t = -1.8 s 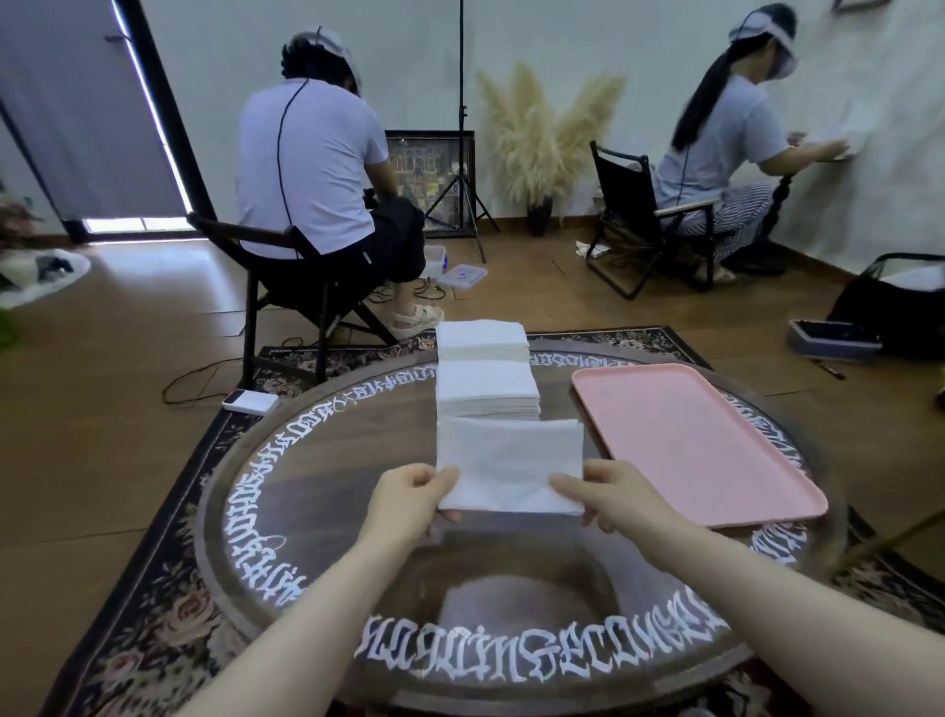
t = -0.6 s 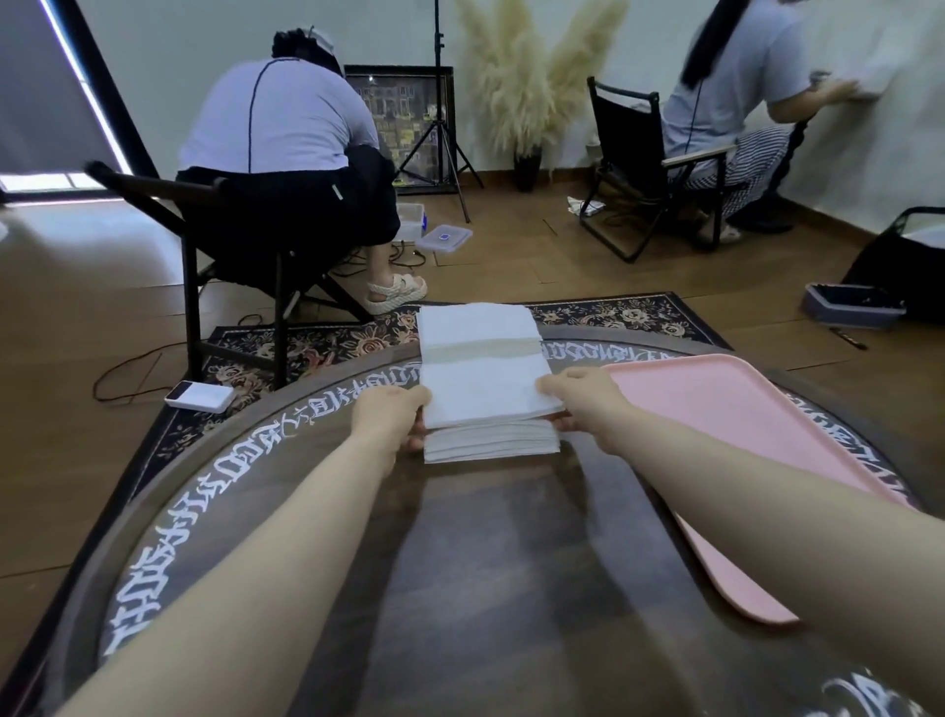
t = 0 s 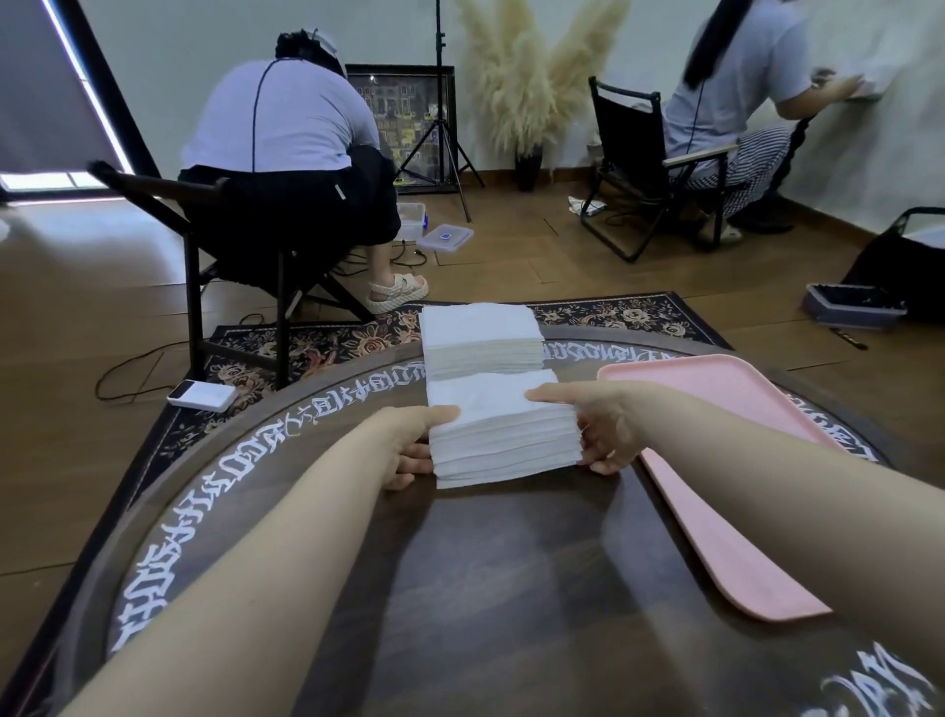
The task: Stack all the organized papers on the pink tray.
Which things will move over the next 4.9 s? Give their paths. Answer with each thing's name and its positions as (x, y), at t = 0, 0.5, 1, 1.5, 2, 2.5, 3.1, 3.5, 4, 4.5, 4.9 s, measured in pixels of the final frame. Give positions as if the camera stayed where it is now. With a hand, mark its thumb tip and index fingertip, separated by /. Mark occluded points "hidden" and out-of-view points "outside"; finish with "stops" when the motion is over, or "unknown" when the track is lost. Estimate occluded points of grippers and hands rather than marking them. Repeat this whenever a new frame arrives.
stack of white paper napkins: (502, 427) (563, 503) (551, 615) (541, 574) (670, 417) (705, 382) (707, 388) (714, 382) stops
stack of white paper napkins: (481, 337) (481, 337) (481, 337) (481, 337) (481, 337) (481, 337) (481, 337) (481, 337) (486, 356) (522, 473) (558, 589)
left hand: (459, 410)/(444, 440) (475, 459)/(482, 525) (538, 669)/(392, 506) (530, 653)/(425, 480) (613, 409)/(608, 429) (659, 381)/(661, 385) (629, 358)/(619, 366) (424, 311)/(420, 332) (458, 340)/(441, 368) (476, 452)/(466, 495) (485, 562)/(464, 616)
right hand: (524, 399)/(561, 437) (598, 444)/(563, 459) (584, 654)/(568, 524) (573, 639)/(566, 504) (718, 397)/(701, 410) (743, 372)/(741, 376) (744, 345)/(748, 338) (596, 315)/(607, 303) (500, 336)/(529, 369) (546, 446)/(550, 468) (605, 575)/(593, 579)

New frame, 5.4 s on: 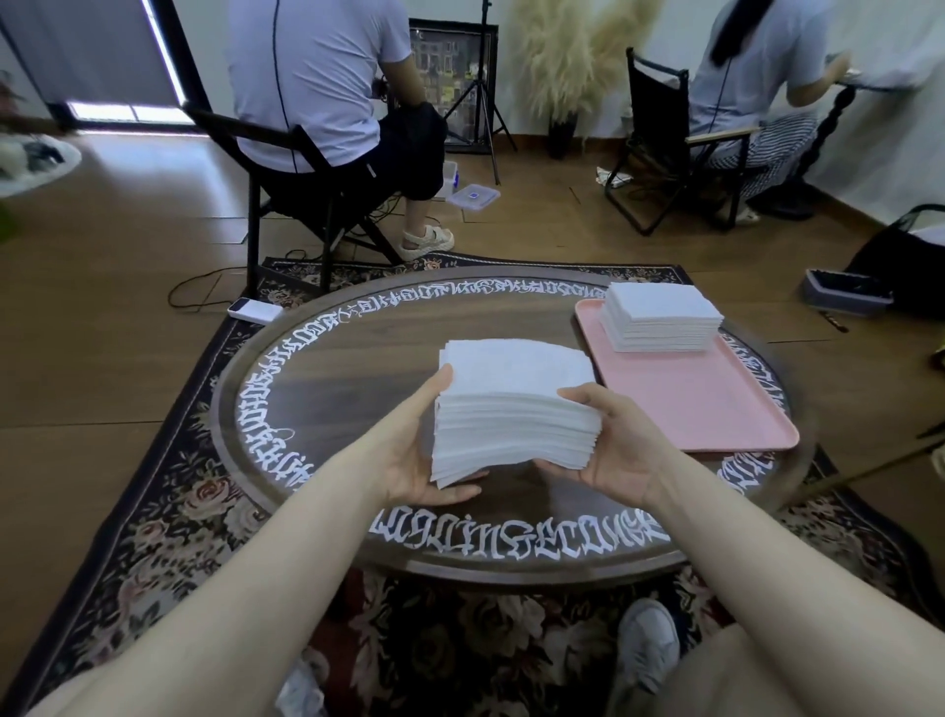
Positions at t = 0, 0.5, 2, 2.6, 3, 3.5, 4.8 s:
stack of white paper napkins: (661, 316) (661, 316) (661, 316) (661, 316) (661, 316) (579, 298) (492, 278)
stack of white paper napkins: (515, 408) (522, 392) (523, 421) (701, 374) (697, 379) (594, 367) (502, 346)
pink tray: (682, 374) (682, 374) (682, 374) (682, 374) (682, 374) (588, 367) (496, 344)
left hand: (458, 367)/(464, 425) (420, 351)/(462, 412) (501, 433)/(485, 385) (652, 357)/(651, 382) (658, 356)/(630, 358) (568, 337)/(534, 356) (458, 328)/(459, 338)
right hand: (555, 399)/(537, 401) (556, 406)/(541, 396) (550, 442)/(546, 400) (740, 357)/(735, 372) (742, 365)/(748, 363) (635, 358)/(640, 361) (527, 341)/(538, 334)

